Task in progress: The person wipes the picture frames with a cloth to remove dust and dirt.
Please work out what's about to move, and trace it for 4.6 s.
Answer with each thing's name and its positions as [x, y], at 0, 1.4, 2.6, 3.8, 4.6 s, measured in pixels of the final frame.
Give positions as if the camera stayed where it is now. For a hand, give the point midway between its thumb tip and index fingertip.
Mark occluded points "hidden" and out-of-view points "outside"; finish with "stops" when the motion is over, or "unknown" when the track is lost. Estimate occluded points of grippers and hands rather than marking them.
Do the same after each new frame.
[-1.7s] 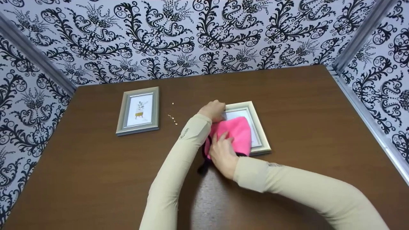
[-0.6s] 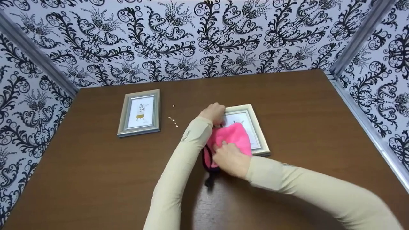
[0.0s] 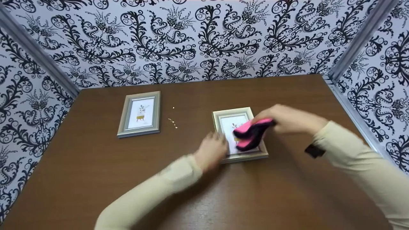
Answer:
pink cloth with black trim: [252, 133] [226, 140] [227, 135] [219, 140] [221, 113]
cream picture frame: [238, 134] [244, 145] [243, 148] [247, 149] [240, 149]
left hand: [225, 144] [241, 172] [241, 168] [238, 170] [236, 166]
right hand: [263, 128] [229, 150] [230, 148] [229, 153] [221, 125]

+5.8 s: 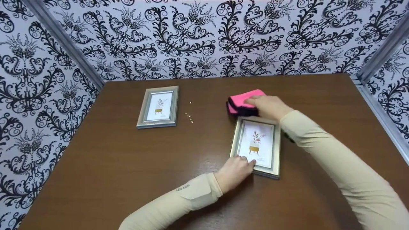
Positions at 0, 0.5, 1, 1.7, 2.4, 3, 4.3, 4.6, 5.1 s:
pink cloth with black trim: [245, 103] [295, 102] [324, 112] [315, 128] [318, 129] [310, 130] [296, 115] [281, 118] [268, 113]
cream picture frame: [256, 146] [258, 125] [268, 111] [279, 95] [289, 97] stops
grey picture frame: [158, 107] [158, 107] [158, 107] [158, 107] [158, 107] [159, 106] [180, 110] [198, 114] [222, 124]
left hand: [249, 165] [253, 147] unknown
right hand: [253, 107] [308, 101] [339, 114] [332, 132] [336, 133] [329, 135] [313, 116] [298, 118] [281, 112]

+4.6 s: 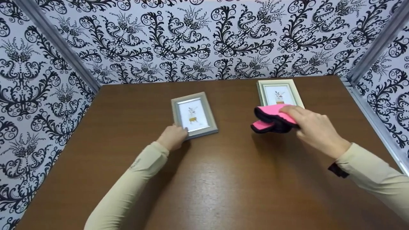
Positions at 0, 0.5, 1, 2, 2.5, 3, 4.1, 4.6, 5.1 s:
pink cloth with black trim: [275, 119] [262, 114] [248, 100] [236, 108] [213, 110] [236, 108] [216, 110] [244, 107] [226, 115]
grey picture frame: [194, 116] [218, 125] [237, 139] [241, 143] stops
left hand: [183, 138] [206, 151] [221, 165] [224, 164] [222, 167] stops
right hand: [291, 119] [274, 112] [260, 99] [241, 119] [220, 119] [244, 114] [224, 119] [251, 117] [229, 127]

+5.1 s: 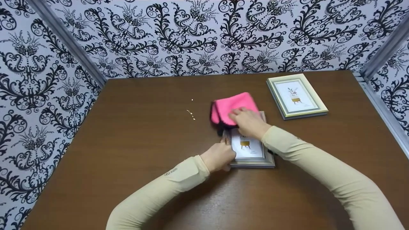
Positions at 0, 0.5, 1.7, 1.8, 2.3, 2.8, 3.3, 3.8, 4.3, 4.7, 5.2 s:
pink cloth with black trim: [232, 111] [231, 115] [225, 115] [230, 115] [256, 106] [261, 111] [269, 141] [266, 118] [262, 107] [262, 117] [268, 155]
right hand: [235, 122] [239, 127] [236, 125] [240, 124] [262, 118] [266, 125] [272, 158] [269, 131] [265, 118] [270, 130] [281, 165]

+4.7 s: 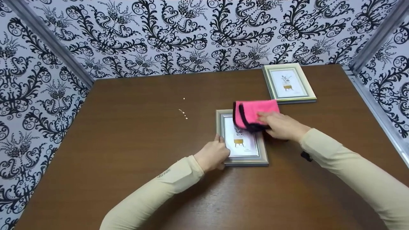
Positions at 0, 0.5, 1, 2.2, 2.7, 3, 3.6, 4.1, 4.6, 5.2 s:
pink cloth with black trim: [254, 114] [261, 152] [254, 118] [258, 133] [251, 114] [235, 116] [241, 118] [253, 123] [226, 124] [257, 130]
right hand: [263, 127] [275, 162] [264, 128] [262, 145] [248, 130] [233, 132] [244, 131] [249, 139] [228, 139] [256, 144]

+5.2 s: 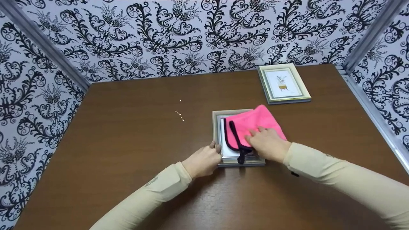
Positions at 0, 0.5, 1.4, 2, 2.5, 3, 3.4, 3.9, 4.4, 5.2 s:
pink cloth with black trim: [254, 130] [252, 130] [244, 133] [251, 140] [249, 141] [237, 140] [233, 146] [257, 149] [227, 151] [261, 153]
left hand: [216, 163] [220, 162] [219, 163] [217, 158] [217, 115] stops
right hand: [252, 144] [250, 145] [246, 147] [248, 154] [246, 157] [232, 159] [237, 162] [256, 162] [230, 167] [272, 170]

